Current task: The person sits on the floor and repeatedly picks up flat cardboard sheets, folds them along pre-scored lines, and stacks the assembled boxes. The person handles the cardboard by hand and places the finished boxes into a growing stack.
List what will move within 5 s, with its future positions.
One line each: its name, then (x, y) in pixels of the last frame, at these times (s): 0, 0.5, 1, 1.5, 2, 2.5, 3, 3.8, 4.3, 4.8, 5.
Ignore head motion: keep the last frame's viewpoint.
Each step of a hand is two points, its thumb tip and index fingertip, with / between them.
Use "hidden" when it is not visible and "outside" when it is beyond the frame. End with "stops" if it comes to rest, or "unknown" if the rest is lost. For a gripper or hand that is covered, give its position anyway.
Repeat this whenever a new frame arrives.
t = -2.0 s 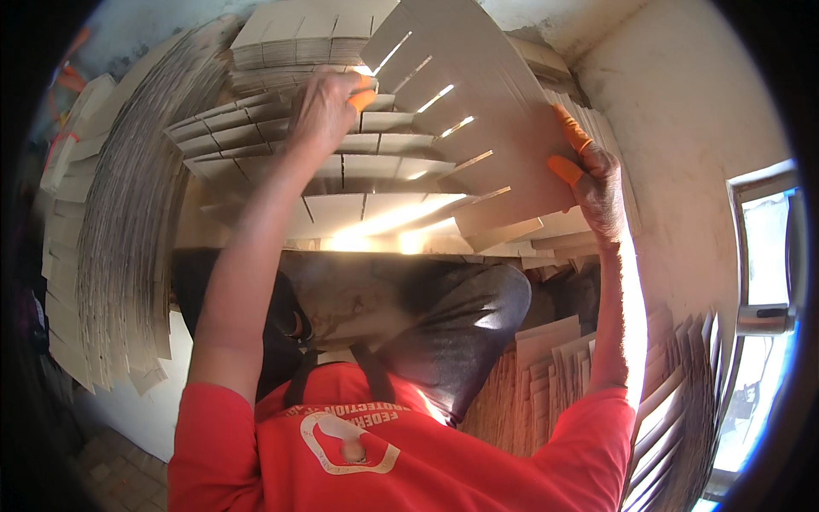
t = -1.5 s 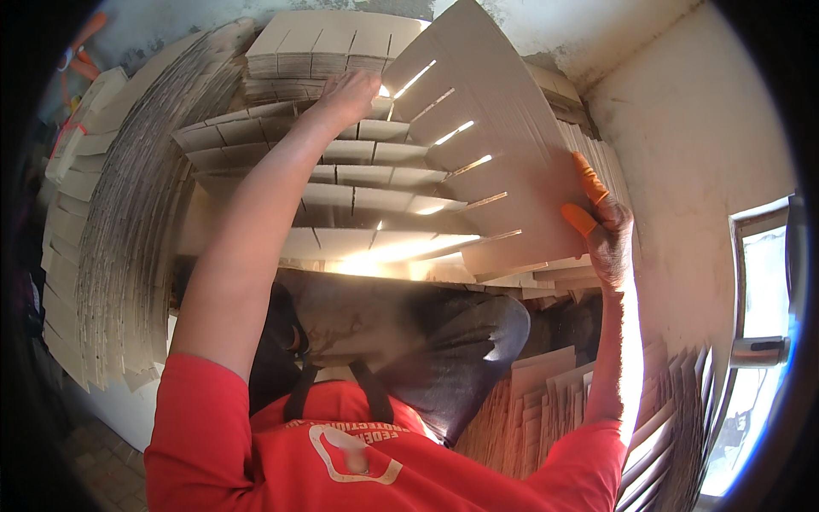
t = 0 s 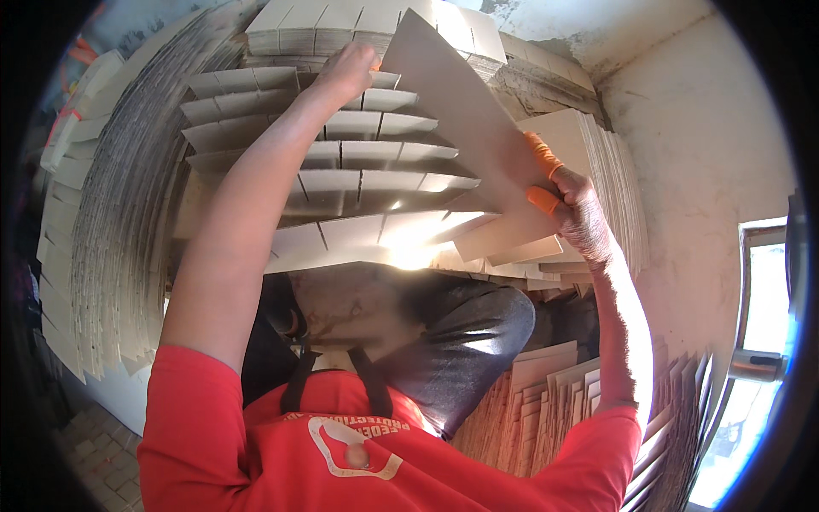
cardboard partition grid: (358, 164) (360, 169) (370, 164) (383, 169) (369, 159) (371, 162) (371, 162) (371, 162) (339, 159) stops
slotted cardboard sheet: (471, 138) (446, 141) (445, 143) (449, 148) (428, 126) (451, 147) stops
slotted cardboard sheet: (557, 160) (557, 160) (557, 160) (557, 160) (557, 160) (557, 160) (566, 193) (660, 129) (470, 130) (476, 117) (458, 135)
left hand: (365, 79)/(369, 66) (365, 79)/(370, 68) (373, 61)/(381, 45) (369, 121)/(372, 109) (365, 125)/(366, 115) (329, 191)/(338, 154) (282, 202)/(287, 161) (322, 245)/(317, 209) (374, 231)/(374, 205) (373, 218)/(374, 206) (374, 215)/(374, 204)
right hand: (532, 196)/(526, 141) (513, 221)/(499, 171) (481, 187)/(478, 186) (468, 132)/(477, 127) (434, 132)/(440, 128) (594, 199)/(614, 191) (594, 216)/(605, 215) (679, 181)/(688, 172) (587, 152)/(589, 97) (583, 134)/(586, 80) (573, 145)/(565, 94)

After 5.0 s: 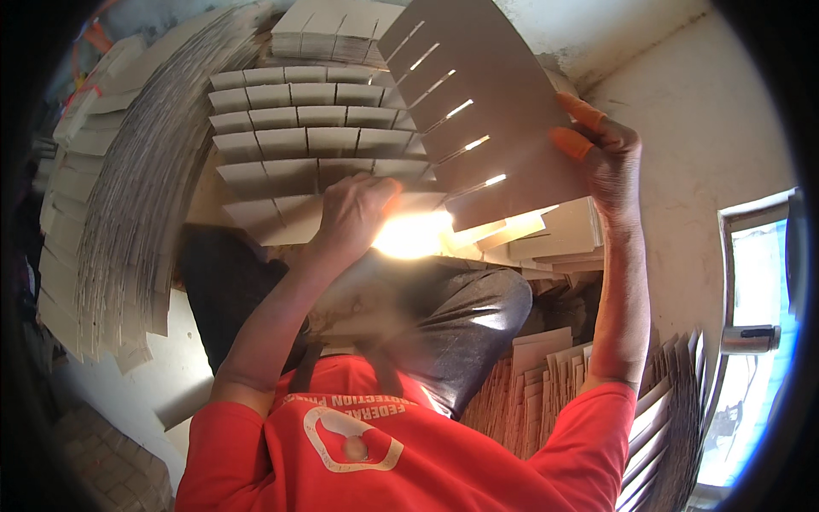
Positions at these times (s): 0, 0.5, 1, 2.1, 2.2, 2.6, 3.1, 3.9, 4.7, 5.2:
slotted cardboard sheet: (484, 113) (462, 113) (458, 113) (413, 136) (409, 140) (426, 134) stops
left hand: (392, 198)/(393, 187) (394, 199)/(396, 188) (389, 201)/(400, 190) (399, 199)/(399, 187) (395, 201)/(395, 188) (387, 245)/(389, 183) unknown
right hand: (562, 134)/(555, 95) (539, 140)/(540, 102) (532, 148)/(525, 115) (452, 193)/(446, 181) (445, 194)/(441, 180) (577, 201)/(603, 187) (585, 210)/(601, 197) (579, 196)/(594, 186) (565, 180)/(579, 170) (564, 175)/(577, 164)

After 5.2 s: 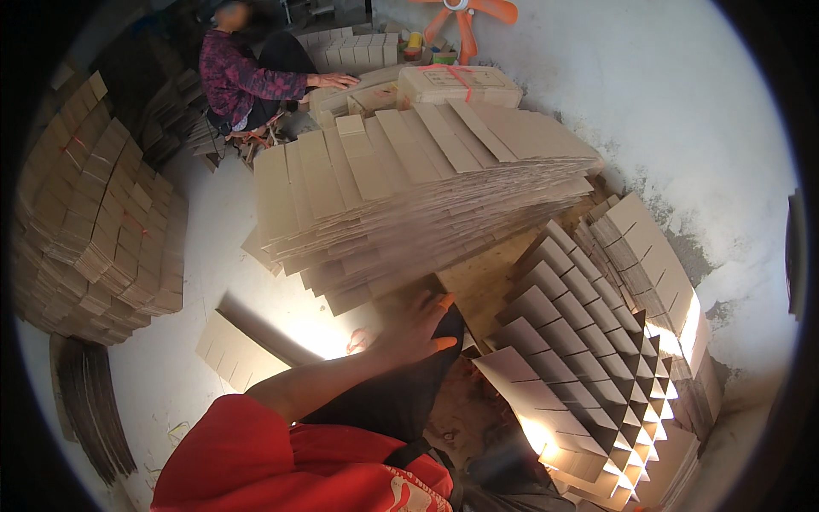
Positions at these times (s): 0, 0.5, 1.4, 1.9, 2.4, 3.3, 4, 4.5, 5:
slotted cardboard sheet: hidden hidden (714, 448) (666, 393) (650, 383) (629, 367) (623, 360) stops
left hand: (452, 341)/(449, 296) (451, 343)/(447, 296) (506, 356)/(525, 327) (558, 405)/(568, 396) (558, 403)/(566, 397) (561, 407)/(569, 400) (556, 402)/(565, 398) (560, 400)/(570, 397) (560, 416)/(569, 409)

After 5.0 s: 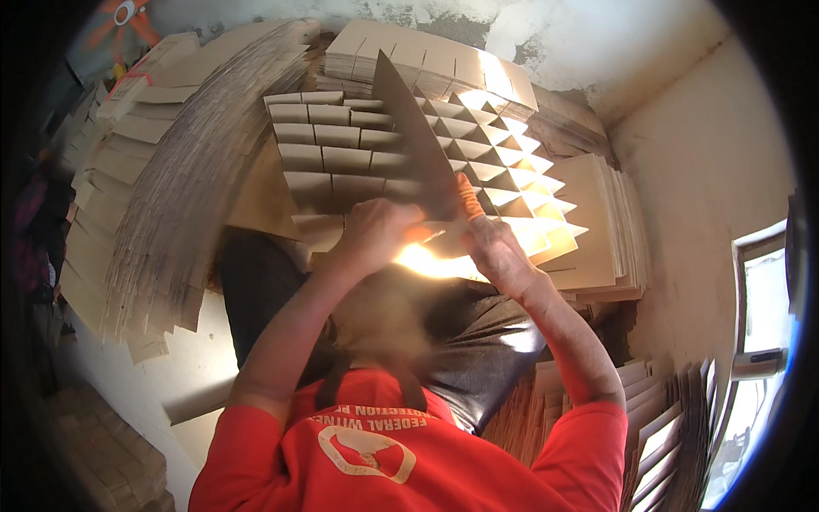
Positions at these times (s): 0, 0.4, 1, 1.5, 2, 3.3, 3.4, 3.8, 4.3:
cardboard partition grid: (407, 173) (414, 175) (413, 176) (454, 183) (454, 183) (383, 176) (383, 175) (385, 173) (401, 174)
slotted cardboard sheet: (420, 143) (419, 146) (416, 163) (463, 173) (463, 173) hidden hidden hidden hidden
slotted cardboard sheet: (582, 215) (582, 215) (582, 215) (582, 215) (585, 206) (418, 119) (413, 115) (401, 138) (375, 138)
left hand: (416, 231)/(418, 219) (360, 98)/(362, 85) (352, 99)/(368, 86) (370, 102)/(378, 68) (238, 222)/(236, 200) (365, 225)/(371, 213) (366, 225)/(372, 213) (367, 223)/(370, 223) (372, 222)/(376, 214)
right hand: (469, 239)/(454, 192) (469, 246)/(465, 181) (462, 246)/(440, 203) (603, 252)/(624, 239) (605, 246)/(613, 256) (504, 143)/(498, 92) (501, 145)/(493, 94) (470, 170)/(460, 145) (419, 178)/(406, 158)

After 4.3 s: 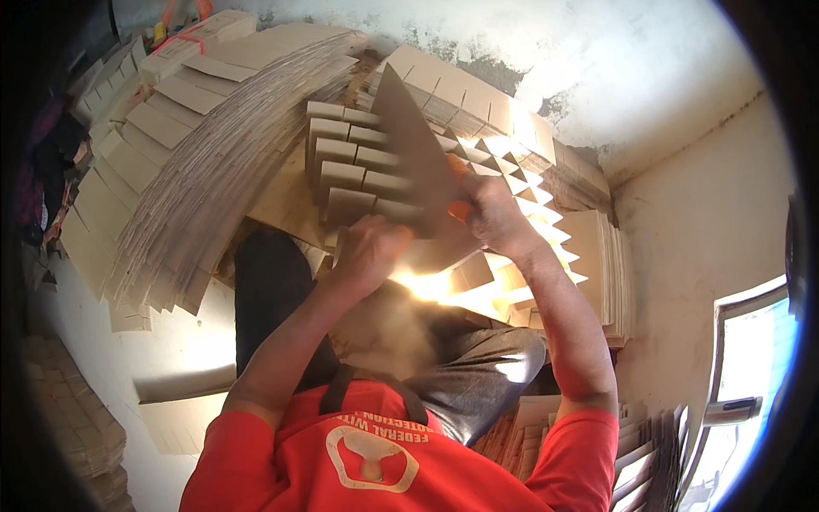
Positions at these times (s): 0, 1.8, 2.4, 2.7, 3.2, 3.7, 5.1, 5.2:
slotted cardboard sheet: (422, 166) (433, 179) (426, 166) (428, 163) (424, 164) (426, 166) (428, 203) (428, 203)
left hand: (396, 242)/(401, 235) (388, 240)/(400, 232) (353, 117)/(355, 103) (352, 121)/(360, 116) (355, 121)/(364, 118) (352, 122)/(357, 120) (383, 147)/(394, 116) (359, 165)/(364, 130)
right hand: (452, 210)/(444, 190) (459, 212)/(461, 201) (449, 171)/(460, 160) (446, 175)/(439, 156) (439, 161)/(418, 128) (443, 163)/(425, 130) (577, 308)/(595, 296) (581, 309)/(597, 296)

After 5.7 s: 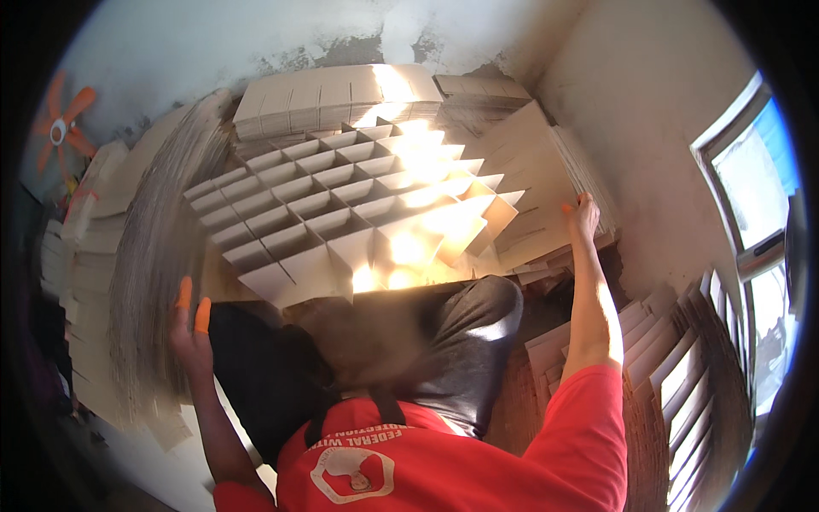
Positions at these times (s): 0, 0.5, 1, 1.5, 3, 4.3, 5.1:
cardboard partition grid: (352, 207) (352, 207) (350, 210) (350, 213) (344, 199) (355, 229) (355, 179)
slotted cardboard sheet: (527, 179) (401, 91) (253, 181) (243, 200) (243, 240) hidden hidden
left hand: (202, 303)/(186, 282) (251, 293)/(225, 264) (271, 276)/(268, 264) (270, 272)/(268, 262) (277, 277)/(272, 261) (289, 219)/(279, 201) (148, 359)/(122, 342)
right hand: (568, 204)/(577, 200) (515, 125)/(521, 65) (323, 174)/(301, 115) (293, 190)/(273, 162) (303, 268)/(296, 258) (370, 226)/(364, 210) (423, 225)/(394, 189)

